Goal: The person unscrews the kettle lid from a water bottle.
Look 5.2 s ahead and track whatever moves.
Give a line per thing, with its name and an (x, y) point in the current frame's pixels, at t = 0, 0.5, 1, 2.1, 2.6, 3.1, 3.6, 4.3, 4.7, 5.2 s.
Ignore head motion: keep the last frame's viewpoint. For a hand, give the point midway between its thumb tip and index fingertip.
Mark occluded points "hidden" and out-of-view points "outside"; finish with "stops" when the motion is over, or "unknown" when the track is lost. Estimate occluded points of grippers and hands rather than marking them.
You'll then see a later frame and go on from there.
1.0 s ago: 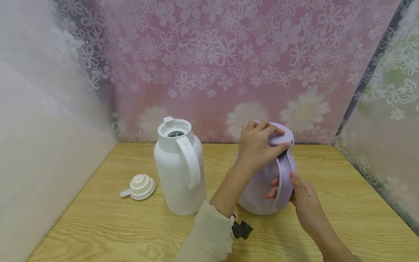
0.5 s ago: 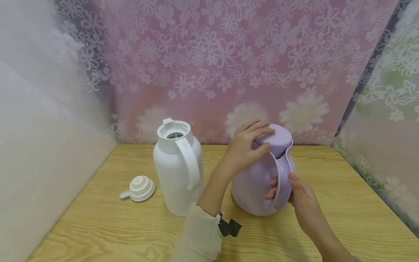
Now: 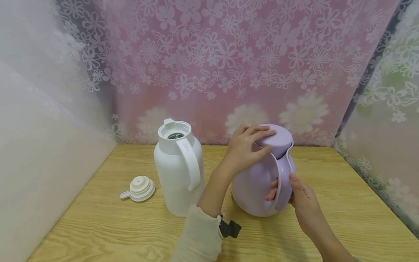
left hand: (278, 140) (284, 140) (272, 135) (267, 135) (274, 139) (283, 141) (288, 141) (282, 135) (277, 134) (278, 135)

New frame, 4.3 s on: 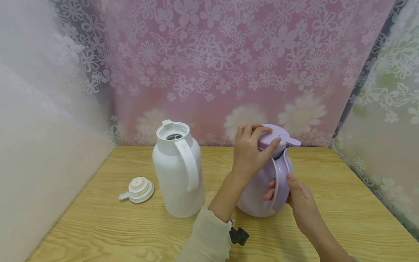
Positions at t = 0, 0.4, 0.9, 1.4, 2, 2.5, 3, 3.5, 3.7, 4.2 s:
lilac kettle lid: (272, 138) (272, 138) (270, 137) (271, 133) (271, 122) (260, 118) (244, 119) (234, 124) (232, 128) (231, 137)
left hand: (279, 136) (275, 135) (275, 135) (277, 130) (276, 120) (266, 116) (249, 117) (240, 122) (238, 125) (238, 134)

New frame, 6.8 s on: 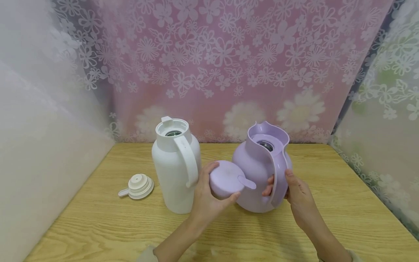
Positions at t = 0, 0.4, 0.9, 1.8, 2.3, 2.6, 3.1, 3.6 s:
lilac kettle lid: (227, 179) (229, 184) (230, 191) (227, 197) (221, 208) stops
left hand: (233, 178) (235, 181) (243, 189) (239, 196) (232, 207) (229, 208) (230, 209) (234, 208)

